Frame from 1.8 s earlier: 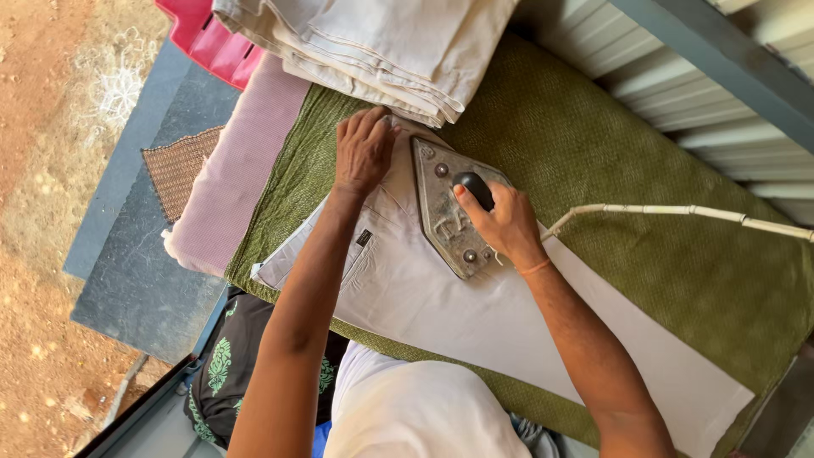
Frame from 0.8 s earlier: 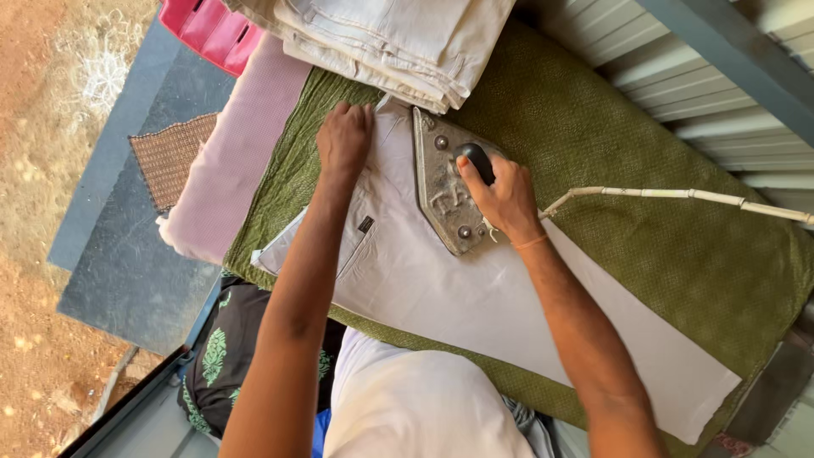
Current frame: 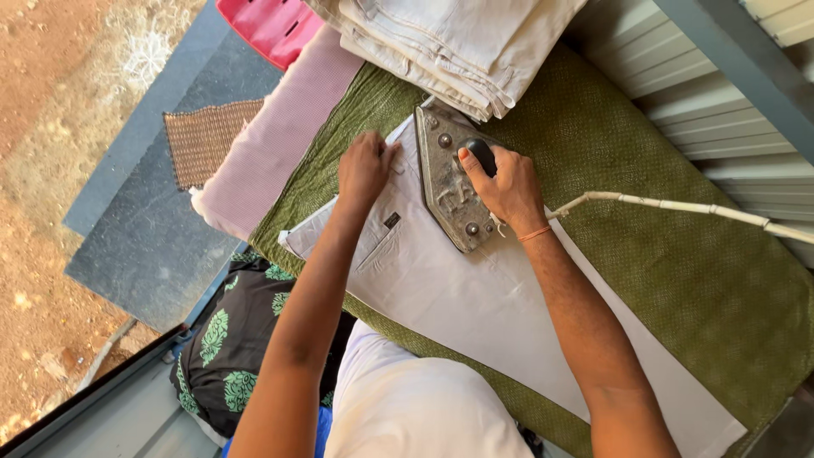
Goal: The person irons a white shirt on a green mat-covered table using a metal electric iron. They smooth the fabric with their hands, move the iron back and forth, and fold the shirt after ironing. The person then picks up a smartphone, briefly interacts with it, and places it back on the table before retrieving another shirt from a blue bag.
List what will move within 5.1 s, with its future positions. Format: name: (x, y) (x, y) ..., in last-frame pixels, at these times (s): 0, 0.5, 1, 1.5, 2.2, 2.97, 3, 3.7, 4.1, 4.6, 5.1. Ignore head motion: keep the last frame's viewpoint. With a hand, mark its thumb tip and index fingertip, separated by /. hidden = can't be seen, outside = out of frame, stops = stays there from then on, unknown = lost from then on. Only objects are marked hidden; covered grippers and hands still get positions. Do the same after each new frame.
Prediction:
metal electric iron with black handle: (463, 176) (457, 170) (451, 184) (444, 172) (453, 196) (453, 196) (453, 196) (442, 199) (555, 338) (626, 421) (633, 348)
white trousers: (493, 299) (496, 290) (500, 292) (522, 309) stops
left hand: (397, 144)/(380, 148) (395, 136)/(385, 139) (386, 144)/(373, 148) (351, 186)/(349, 184) (580, 328)/(568, 279) (417, 247)/(386, 215) (416, 231)/(391, 195) (437, 174)/(439, 162) (571, 331)/(577, 322) (542, 323)/(529, 279) (548, 302)/(515, 259)
right hand: (461, 150)/(478, 169) (448, 148)/(474, 163) (445, 158)/(472, 163) (440, 196)/(473, 160) (720, 415)/(754, 412) (584, 338)/(603, 319) (562, 325)/(580, 304) (436, 180)/(442, 167) (581, 351)/(583, 342) (632, 432)/(648, 425) (656, 347)/(670, 353)

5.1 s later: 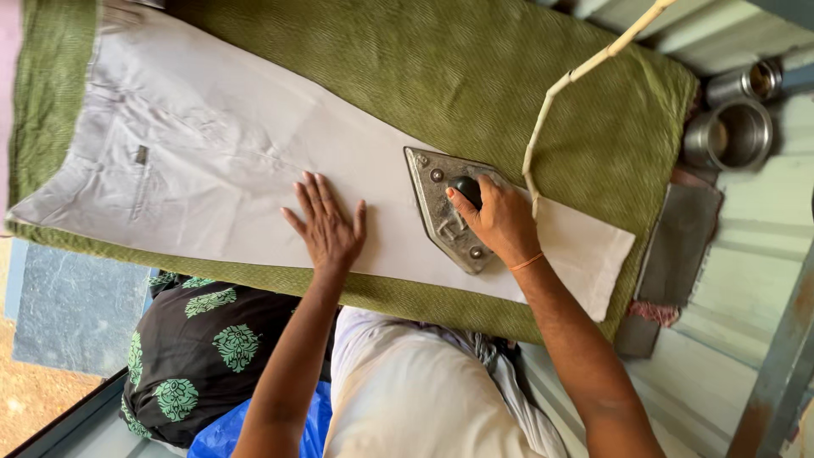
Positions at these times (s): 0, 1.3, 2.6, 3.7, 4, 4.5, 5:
metal electric iron with black handle: (458, 206) (446, 184) (583, 298) (674, 320) (692, 328) (721, 339) (729, 346)
left hand: (363, 200)/(315, 174) (394, 234)/(344, 216) (406, 241)/(361, 221) (635, 302)/(643, 290) (647, 291)/(668, 286) (676, 309)/(702, 312) (620, 298)/(628, 253)
right hand: (449, 189)/(478, 191) (607, 251)/(631, 234) (574, 292)/(592, 286) (681, 315)/(663, 279) (699, 304)/(688, 279) (698, 327)/(701, 304) (691, 321)/(680, 308)

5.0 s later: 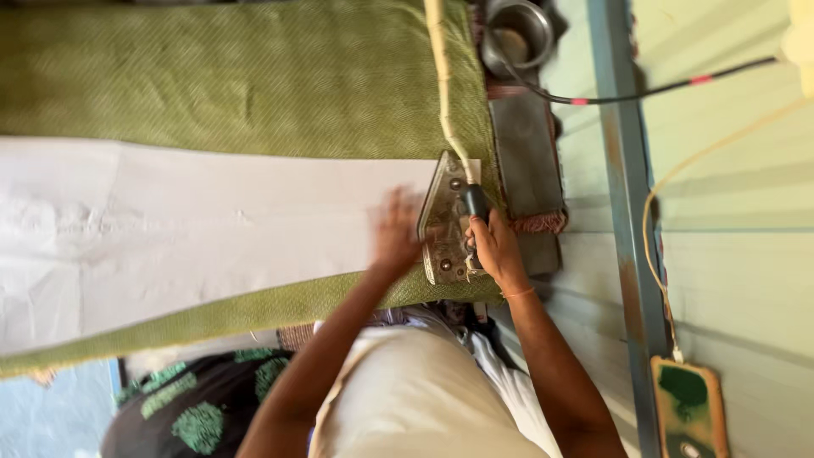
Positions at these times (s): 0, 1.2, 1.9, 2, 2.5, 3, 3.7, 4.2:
metal electric iron with black handle: (453, 221) (377, 140) (205, 86) stops
white trousers: (172, 229) (172, 229) (172, 229) (172, 229) (212, 242) (162, 308) (70, 214) (151, 253)
left hand: (439, 229)/(418, 188) (296, 214)/(249, 207) (225, 262)/(175, 273) (171, 285)/(120, 313) (89, 281)/(26, 286) outside outside outside
right hand: (473, 216)/(471, 211) (405, 175)/(418, 165) (379, 199)/(386, 162) (396, 179)/(407, 145) (448, 179)/(460, 170) (442, 178)/(447, 171) (466, 123)/(461, 121) (439, 216)/(441, 210)

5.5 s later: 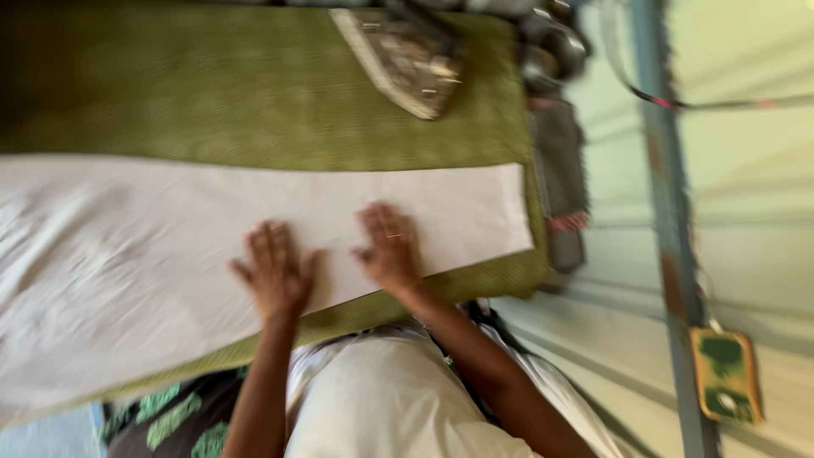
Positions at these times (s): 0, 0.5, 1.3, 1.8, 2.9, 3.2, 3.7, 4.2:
metal electric iron with black handle: (407, 57) (407, 57) (406, 57) (382, 129) (365, 339) (272, 353) (158, 368) (125, 380)
white trousers: (191, 248) (191, 248) (191, 248) (191, 248) (245, 342) (213, 335) (194, 319) (182, 302)
left hand: (312, 250)/(277, 223) (315, 247)/(273, 224) (331, 326)/(343, 323) (327, 348)/(339, 345) (216, 400)/(222, 393) (84, 439)/(101, 443) outside outside
right hand: (360, 248)/(361, 216) (407, 218)/(414, 185) (399, 21)/(419, 34) (376, 78)/(383, 95) (352, 362)/(364, 336) (251, 379)/(266, 352) (119, 398)/(155, 365) (70, 422)/(112, 384)

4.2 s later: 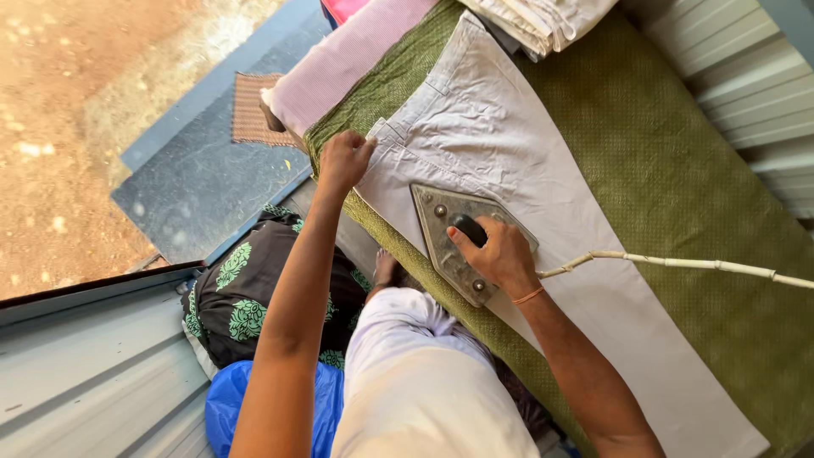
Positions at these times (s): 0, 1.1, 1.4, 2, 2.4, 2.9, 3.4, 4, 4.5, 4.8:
metal electric iron with black handle: (466, 239) (430, 201) (419, 181) (412, 140) stops
white trousers: (547, 248) (548, 244) (567, 261) stops
left hand: (373, 141)/(361, 146) (365, 158)/(352, 157) (362, 161)/(353, 165) (471, 318)/(474, 310) unknown
right hand: (450, 233)/(473, 238) (404, 173)/(428, 182) (409, 159)/(433, 157) (689, 401)/(748, 386) (716, 421)/(772, 403) (758, 441)/(794, 431) (763, 451)/(797, 428) (701, 431)/(739, 427) (659, 377)/(681, 358) (758, 418)/(794, 429)

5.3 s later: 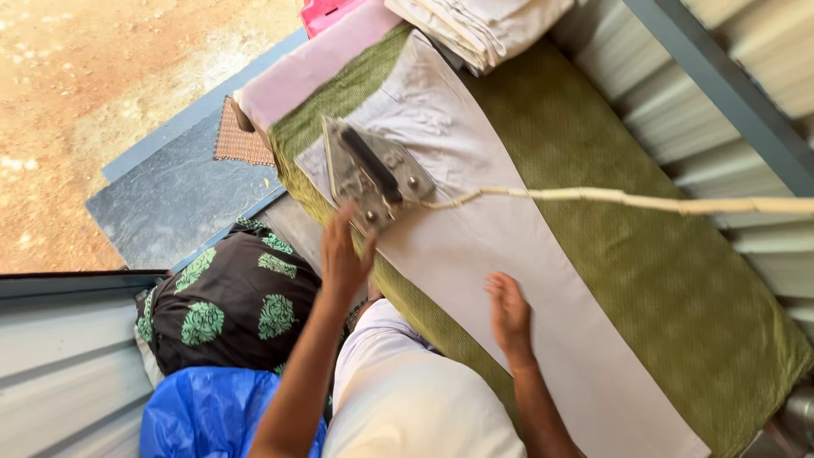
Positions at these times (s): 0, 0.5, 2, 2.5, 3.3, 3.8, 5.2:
metal electric iron with black handle: (373, 176) (354, 137) (389, 165) (507, 287) (519, 222) (522, 185) (488, 91)
white trousers: (496, 248) (471, 231) (487, 224) (487, 224) (479, 212) (489, 209) (498, 187)
left hand: (373, 237)/(356, 210) (297, 130)/(289, 136) (382, 161)/(388, 149) (489, 275)/(501, 257) (496, 133)/(502, 133) (506, 144)/(508, 135) (408, 37)/(408, 18)
right hand: (495, 285)/(495, 273) (351, 142)/(371, 152) (380, 159)/(390, 141) (513, 284)/(512, 276) (505, 229)/(514, 251) (497, 199)/(515, 219) (472, 95)/(488, 124)

